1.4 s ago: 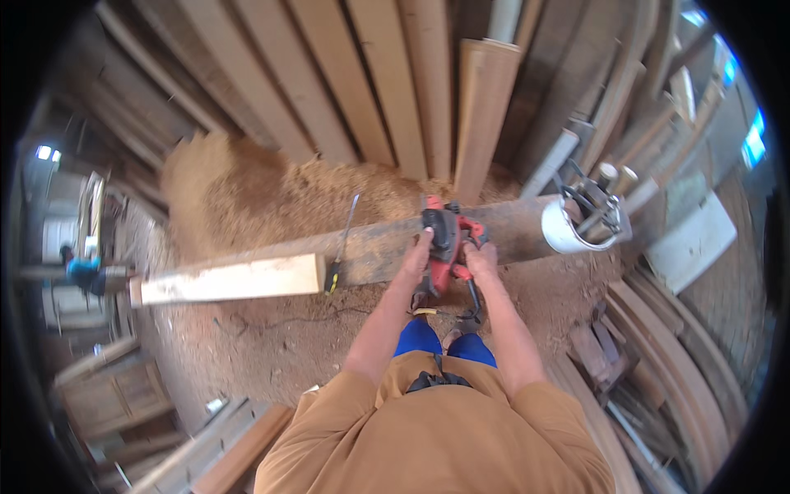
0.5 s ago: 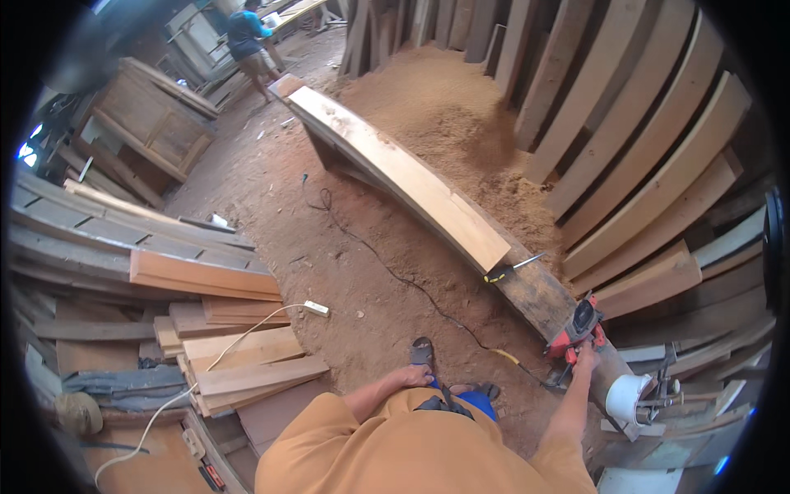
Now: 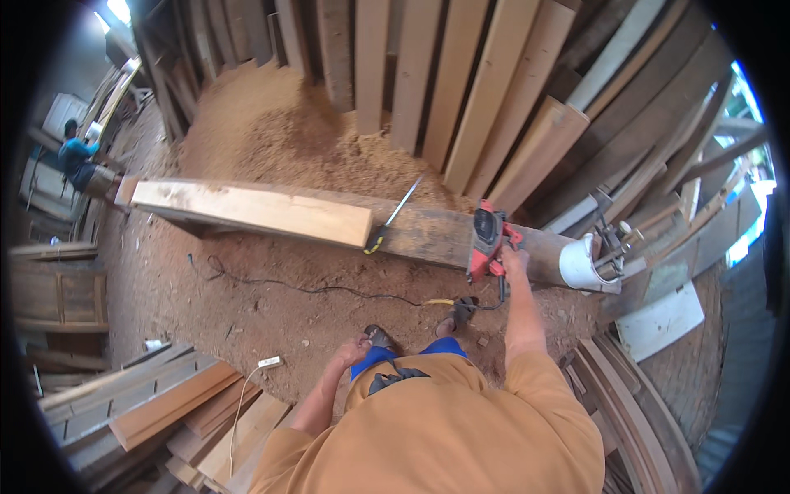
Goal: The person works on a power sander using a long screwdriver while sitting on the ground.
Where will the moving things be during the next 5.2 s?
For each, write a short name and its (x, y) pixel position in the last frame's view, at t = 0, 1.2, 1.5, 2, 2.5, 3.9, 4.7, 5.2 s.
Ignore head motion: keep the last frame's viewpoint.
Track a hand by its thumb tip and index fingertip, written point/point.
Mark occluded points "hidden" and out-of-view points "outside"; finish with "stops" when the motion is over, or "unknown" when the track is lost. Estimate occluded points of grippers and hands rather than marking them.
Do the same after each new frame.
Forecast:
red and black power planer/sander: (490, 243) (493, 254) (490, 255) (484, 258) (491, 248) (490, 250) (480, 256) (487, 261)
long screwdriver with black and yellow handle: (393, 217) (393, 217) (393, 217) (393, 217) (393, 217) (515, 243) (499, 227) (516, 251)
left hand: (372, 344)/(367, 340) (421, 258)/(421, 249) (397, 251)/(393, 243) (436, 237)/(430, 228) (485, 231)/(483, 211) (494, 224)/(477, 198) (471, 231)/(452, 224) (490, 233)/(487, 213)
right hand: (502, 246)/(501, 253) (506, 257)/(504, 259) (506, 255)/(504, 260) (515, 267)/(512, 272) (519, 277)/(516, 277) (522, 270)/(525, 274) (503, 256)/(508, 257) (529, 263)/(533, 270)

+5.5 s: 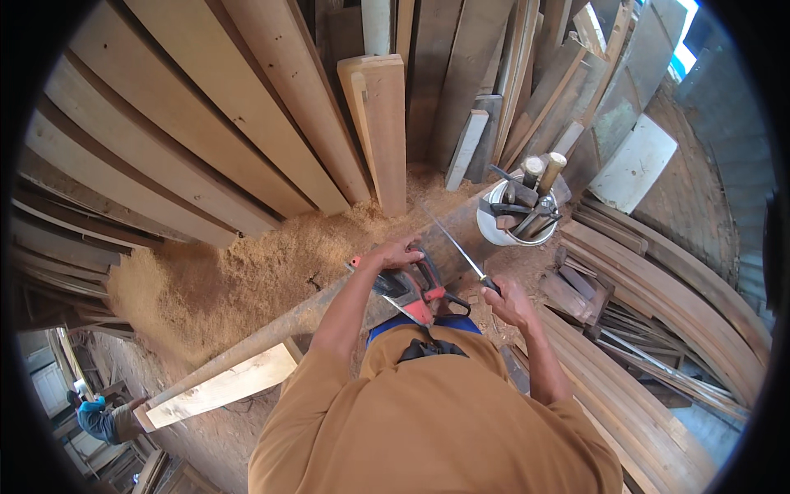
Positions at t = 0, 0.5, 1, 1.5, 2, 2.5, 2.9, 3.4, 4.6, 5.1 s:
long screwdriver with black and yellow handle: (469, 261) (472, 270) (495, 299) (489, 304) (467, 318) (460, 314) (459, 315) (460, 313) (445, 328) (438, 328)
left hand: (420, 255)/(419, 237) (403, 261)/(400, 253) (398, 275)/(393, 267) (407, 277)/(401, 265) (400, 270)/(395, 260) (401, 269)/(397, 259) (402, 270)/(398, 259) (400, 272)/(396, 262) (406, 274)/(404, 263) (406, 275)/(406, 262)
right hand: (484, 291)/(494, 294) (499, 302)/(494, 292) (532, 334)/(527, 315) (518, 346)/(514, 321) (507, 362)/(496, 336) (500, 359)/(490, 336) (499, 360)/(489, 339) (504, 353)/(495, 333) (473, 382)/(471, 366) (457, 380)/(453, 367)

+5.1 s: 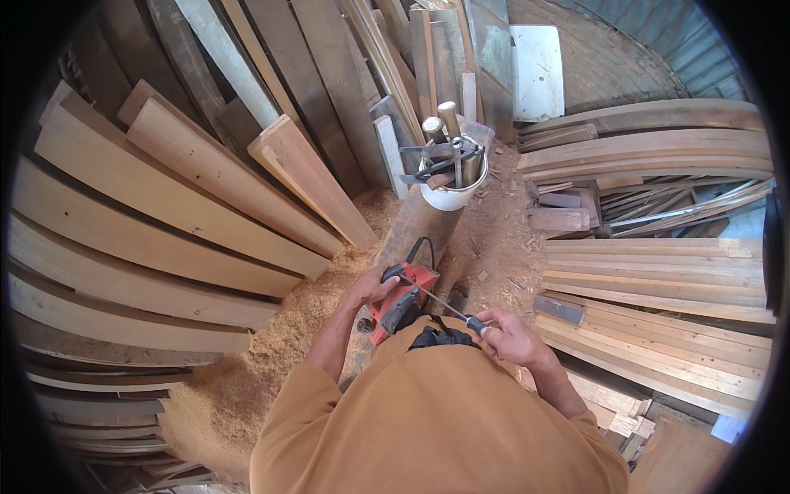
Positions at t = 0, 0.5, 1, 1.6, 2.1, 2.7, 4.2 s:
red and black power planer/sander: (400, 300) (399, 299) (402, 301) (400, 302) (400, 305) (392, 292) (378, 267)
long screwdriver with black and yellow handle: (449, 308) (446, 304) (449, 308) (455, 302) (450, 311) (454, 315) (443, 335)
left hand: (396, 280)/(391, 271) (394, 279)/(389, 270) (399, 280)/(397, 271) (402, 281)/(396, 274) (403, 289)/(405, 278) (399, 281)/(406, 271) (380, 261)/(380, 245)
right hand: (482, 333)/(474, 327) (484, 335)/(478, 314) (482, 341)/(476, 313) (492, 316)/(483, 299) (488, 345)/(477, 327) (479, 352)/(477, 331) (443, 364)/(444, 357)

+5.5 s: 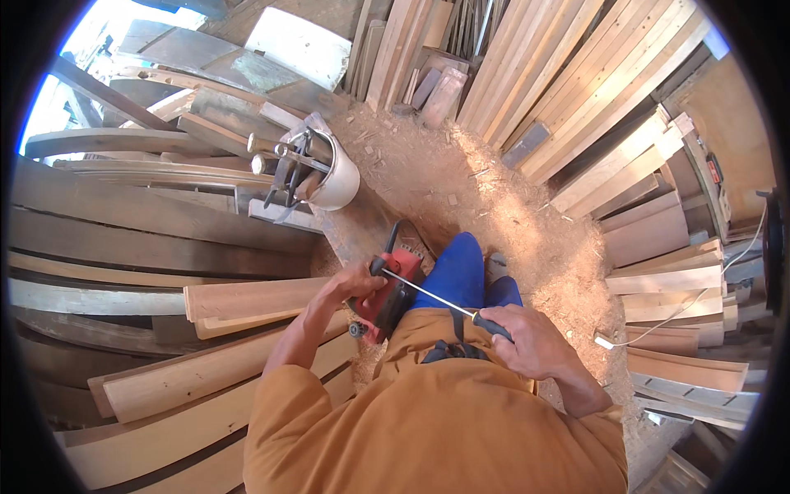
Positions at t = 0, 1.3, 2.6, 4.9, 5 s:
long screwdriver with black and yellow handle: (449, 304) (462, 299) (452, 310) (421, 232) (420, 230)
left hand: (384, 283)/(384, 276) (388, 282)/(395, 274) (388, 282)/(398, 271) (385, 311)/(374, 294) (380, 307)/(370, 291)
right hand: (499, 339)/(489, 313) (512, 319)/(502, 301) (493, 358)/(483, 326) (445, 292)/(450, 286) (444, 288)/(448, 279)

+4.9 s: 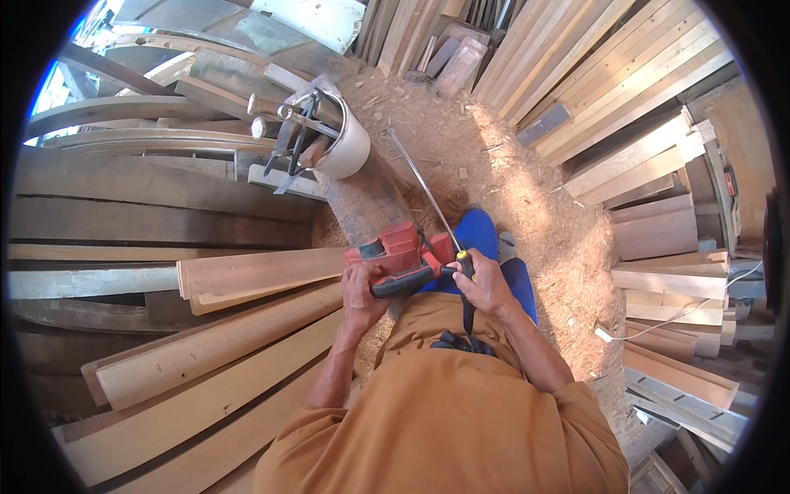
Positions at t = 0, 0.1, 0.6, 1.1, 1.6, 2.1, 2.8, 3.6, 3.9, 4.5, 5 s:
red and black power planer/sander: (399, 259) (396, 258) (407, 252) (409, 271) (407, 273) (408, 273) (399, 274) stops
long screwdriver with black and yellow handle: (436, 207) (435, 205) (438, 145) (438, 150) (439, 149) (452, 146) (487, 233) (490, 272) (489, 270) (491, 266) (482, 271)
left hand: (391, 289)/(380, 270) (386, 284)/(376, 267) (374, 264)/(368, 249) (390, 266)/(387, 258) (354, 249)/(374, 259) (353, 248)/(376, 253) (360, 247)/(370, 254) (368, 247)/(375, 240) (392, 248)/(395, 237) stops
right hand: (458, 274)/(463, 267) (456, 270)/(461, 260) (443, 216)/(451, 210) (438, 197)/(445, 197) (437, 198)/(444, 193) (452, 198)/(458, 194) (531, 288)/(524, 261) (542, 306)/(532, 284) (540, 304)/(530, 284) (543, 296)/(531, 275) (535, 311)/(519, 281)

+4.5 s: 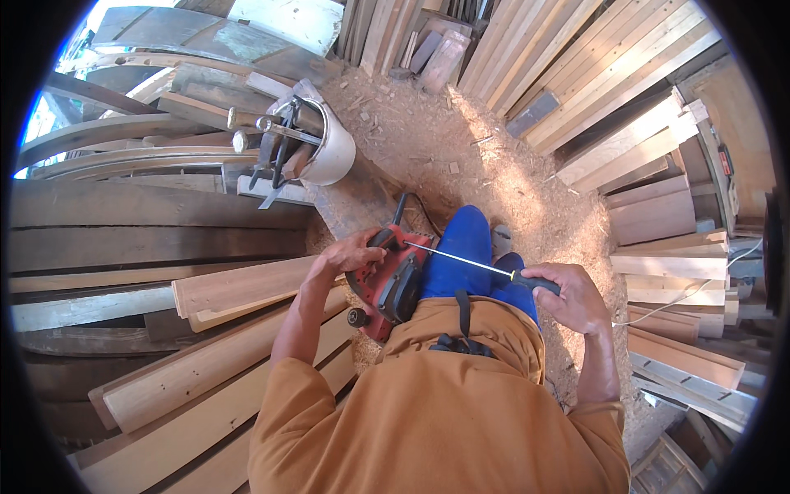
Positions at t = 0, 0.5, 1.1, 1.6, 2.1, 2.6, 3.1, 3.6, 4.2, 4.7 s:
long screwdriver with black and yellow handle: (485, 267) (477, 272) (477, 274) (472, 282) (471, 269) (481, 253) (479, 267) stops
right hand: (540, 294)/(527, 273) (533, 310)/(515, 280) (535, 295)/(516, 275) (528, 311)/(509, 292) (536, 307)/(515, 277) (539, 256)/(521, 244) (541, 296)/(527, 270) (530, 308)/(512, 278) (534, 279)/(522, 278) (533, 303)/(515, 272)

